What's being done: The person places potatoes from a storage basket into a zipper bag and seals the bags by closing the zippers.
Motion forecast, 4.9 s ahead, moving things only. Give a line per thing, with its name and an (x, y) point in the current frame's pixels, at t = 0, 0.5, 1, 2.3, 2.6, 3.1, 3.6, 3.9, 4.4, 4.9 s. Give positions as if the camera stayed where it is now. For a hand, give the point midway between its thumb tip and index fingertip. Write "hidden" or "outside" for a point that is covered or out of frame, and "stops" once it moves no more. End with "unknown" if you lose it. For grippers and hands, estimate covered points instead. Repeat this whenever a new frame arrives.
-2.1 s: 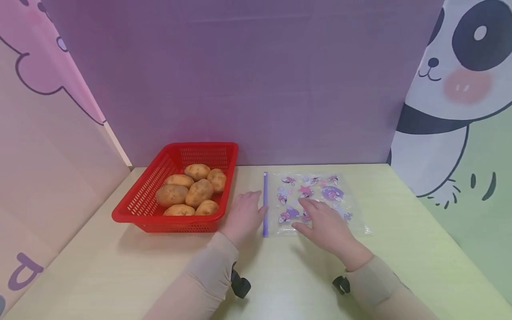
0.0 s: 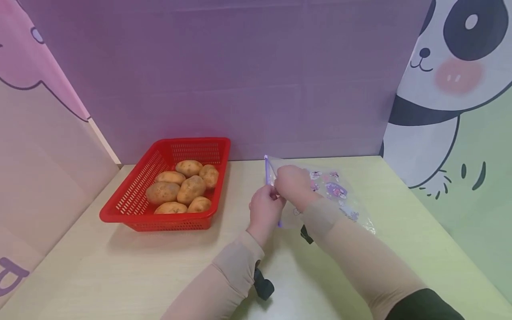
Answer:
clear zipper bag with purple zip and cartoon print: (316, 193) (315, 189) (312, 186) (299, 184) (298, 186) (298, 187) stops
left hand: (275, 195) (268, 178) (265, 178) (250, 179) (251, 179) (252, 179) (252, 180) (255, 181) (251, 177) (199, 188)
right hand: (274, 183) (278, 176) (276, 175) (280, 171) (276, 166) stops

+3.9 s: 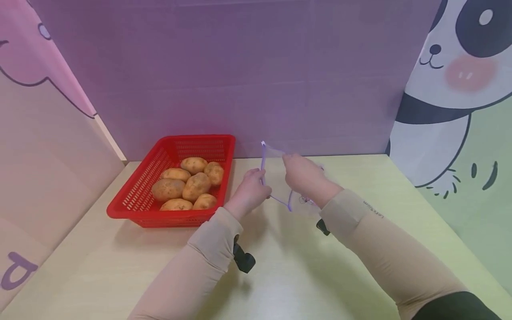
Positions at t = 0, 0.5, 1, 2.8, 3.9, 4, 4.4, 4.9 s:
small round potato with a dark spot: (205, 203) (205, 203) (205, 203) (207, 201) (264, 163) (268, 161) (270, 171) (276, 183)
left hand: (260, 179) (256, 175) (205, 186) (208, 197) (255, 163) (258, 161) (262, 172) (268, 184)

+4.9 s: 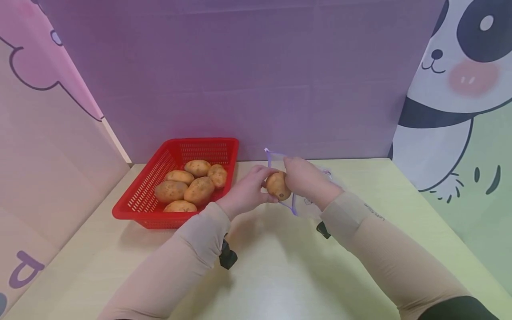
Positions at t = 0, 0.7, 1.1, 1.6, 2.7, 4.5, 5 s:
small round potato with a dark spot: (278, 186) (302, 203) stops
left hand: (271, 186) (274, 199) (266, 207) (264, 195) (259, 193) unknown
right hand: (279, 167) (282, 165) (281, 162) (287, 166) (290, 153) (291, 149) (293, 150)

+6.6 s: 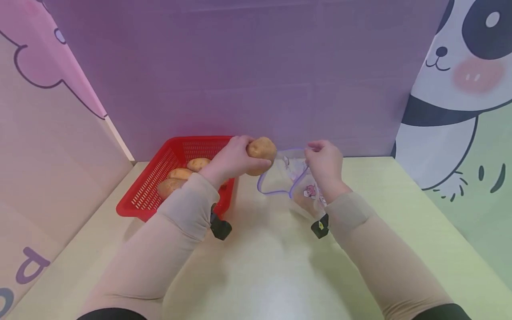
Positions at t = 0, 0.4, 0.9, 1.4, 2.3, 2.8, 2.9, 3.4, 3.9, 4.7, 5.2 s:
small round potato with a dark spot: (306, 198) (306, 198) (302, 200) (307, 204) (312, 204) stops
large oval potato: (260, 155) (274, 164) (283, 173) (295, 181) (299, 186) stops
left hand: (255, 156) (271, 160) (283, 171) (288, 170) (278, 167) (250, 160) (241, 157) (193, 154) (183, 180) (176, 190) (175, 186)

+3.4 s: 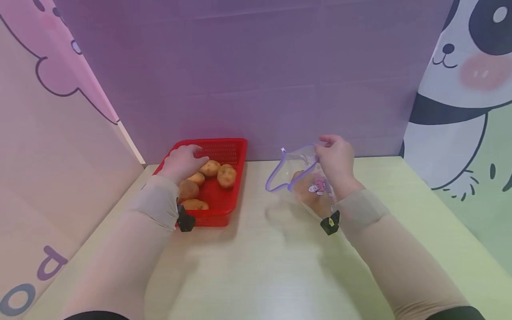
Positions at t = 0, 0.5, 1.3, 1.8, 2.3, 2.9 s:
darker brown potato: (186, 189) (186, 189) (183, 189) (184, 189) (182, 190) (199, 161)
left hand: (200, 156) (190, 181) (184, 191) (184, 187) (182, 191) (193, 164)

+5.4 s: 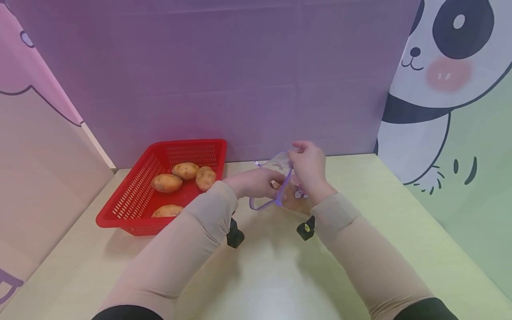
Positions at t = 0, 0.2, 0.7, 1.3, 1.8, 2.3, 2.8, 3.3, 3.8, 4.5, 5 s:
oblong golden potato: (168, 212) (168, 212) (168, 212) (168, 212) (168, 212) (168, 212) (168, 212) (171, 211) (181, 197) (196, 178) (251, 173)
left hand: (279, 193) (280, 191) (264, 179) (218, 170) (181, 167) (173, 186) (170, 208) (168, 203) unknown

